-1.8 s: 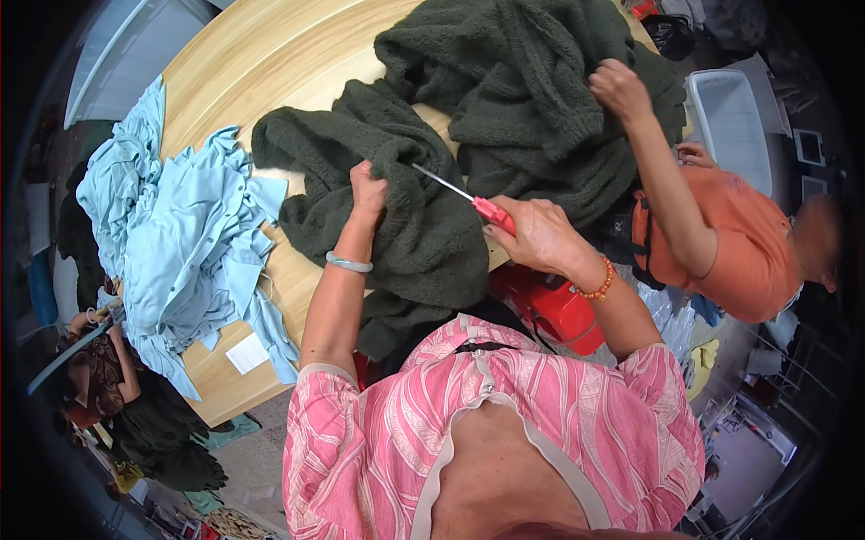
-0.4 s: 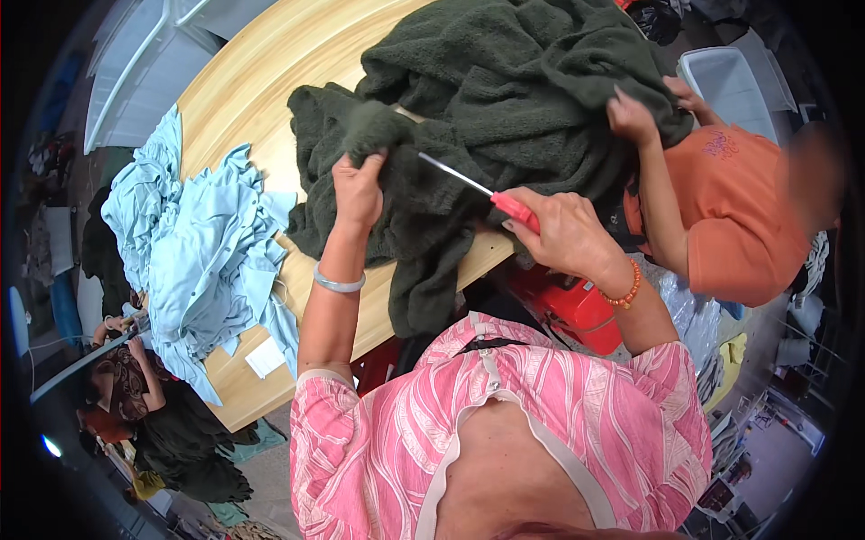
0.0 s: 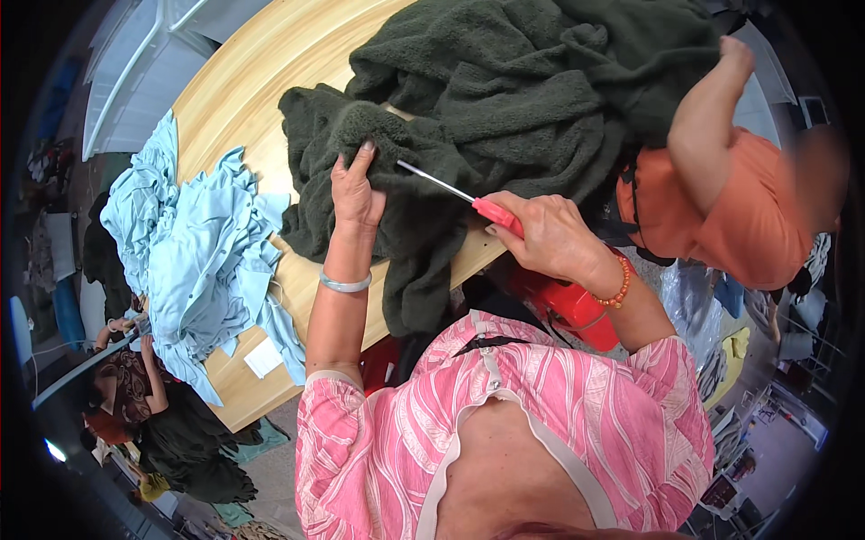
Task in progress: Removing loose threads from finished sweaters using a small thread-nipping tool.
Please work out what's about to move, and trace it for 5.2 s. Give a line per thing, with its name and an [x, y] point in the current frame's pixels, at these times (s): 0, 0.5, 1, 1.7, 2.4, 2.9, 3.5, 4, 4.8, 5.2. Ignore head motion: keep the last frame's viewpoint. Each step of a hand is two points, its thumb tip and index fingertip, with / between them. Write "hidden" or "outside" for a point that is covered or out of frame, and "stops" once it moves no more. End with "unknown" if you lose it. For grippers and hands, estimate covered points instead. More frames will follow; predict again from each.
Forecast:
red-handled tool with long metal tip: [488, 209] [490, 219] [505, 184] [503, 211] [392, 220] [494, 79] [517, 175] [530, 225] [522, 218] [509, 233]
dark green fuzzy sweater: [378, 186] [387, 185] [382, 180] [374, 180] [370, 177] [373, 176] [387, 182] [366, 180] [357, 172] [353, 178]
left hand: [370, 141]/[364, 125] [376, 140]/[377, 126] [412, 141]/[411, 127] [331, 180]/[319, 172] [362, 261]/[354, 233] [370, 241]/[366, 221] [438, 174]/[446, 172] [456, 226]/[448, 226] [402, 160]/[413, 154] [428, 204]/[424, 204]
right hand: [497, 231]/[493, 208] [502, 232]/[498, 215] [512, 204]/[509, 181] [505, 222]/[499, 199] [415, 219]/[403, 211] [469, 119]/[465, 103] [513, 194]/[520, 180] [535, 242]/[545, 230] [529, 232]/[535, 221] [517, 245]/[524, 234]

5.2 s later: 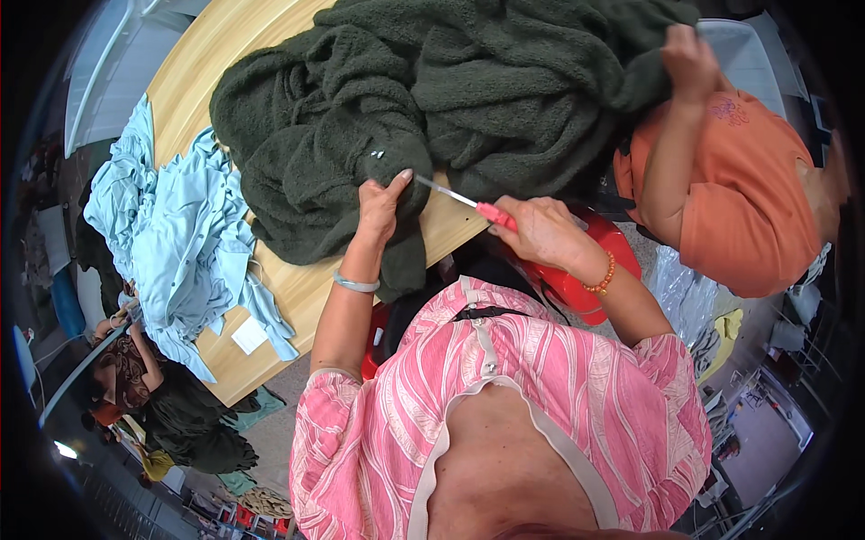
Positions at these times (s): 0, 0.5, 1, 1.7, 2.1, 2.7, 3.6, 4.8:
red-handled tool with long metal tip: [491, 212] [501, 209] [486, 239] [465, 231] [520, 187] [618, 111] [591, 119] [548, 134]
dark green fuzzy sweater: [327, 151] [327, 151] [328, 159] [337, 135] [410, 140] [564, 59] [551, 66] [542, 77]
dark green fuzzy sweater: hidden hidden hidden outside outside outside outside [307, 47]
left hand: [406, 176]/[403, 175] [407, 159]/[401, 166] [394, 204]/[388, 212] [348, 187]/[305, 146] [401, 239]/[412, 186] outside outside [331, 45]/[307, 23]
right hand: [498, 226]/[506, 213] [503, 226]/[509, 208] [494, 255]/[502, 240] [473, 244]/[484, 234] [431, 206]/[415, 181] [607, 89]/[595, 98] [573, 105]/[573, 115] [531, 141]/[540, 112]

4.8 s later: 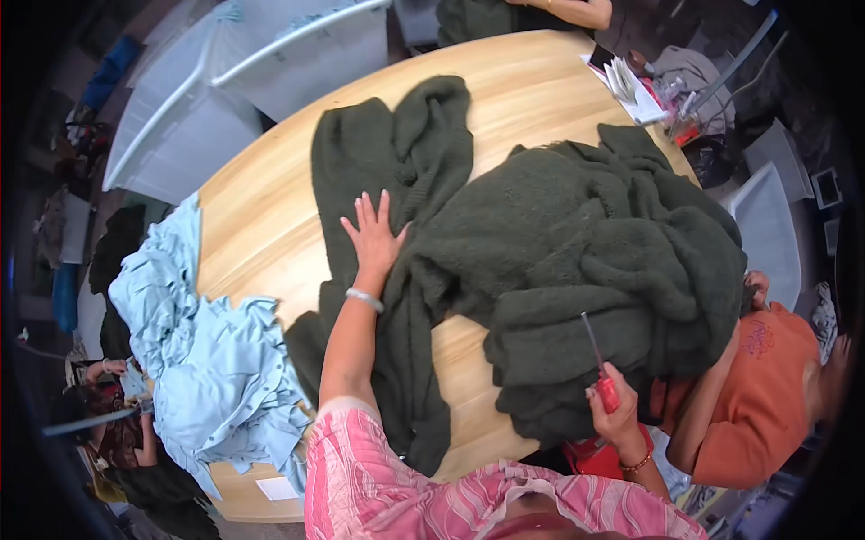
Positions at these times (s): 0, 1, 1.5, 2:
red-handled tool with long metal tip: [605, 387] [513, 425] [509, 457] [518, 455]
dark green fuzzy sweater: [385, 243] [365, 360] [364, 341] [376, 341]
left hand: [403, 233]/[382, 198] [421, 412]/[396, 384] [438, 399]/[433, 372] [458, 365]/[454, 352]
right hand: [589, 393]/[602, 367] [513, 439]/[508, 410] [507, 468]/[507, 446] [517, 466]/[519, 445]

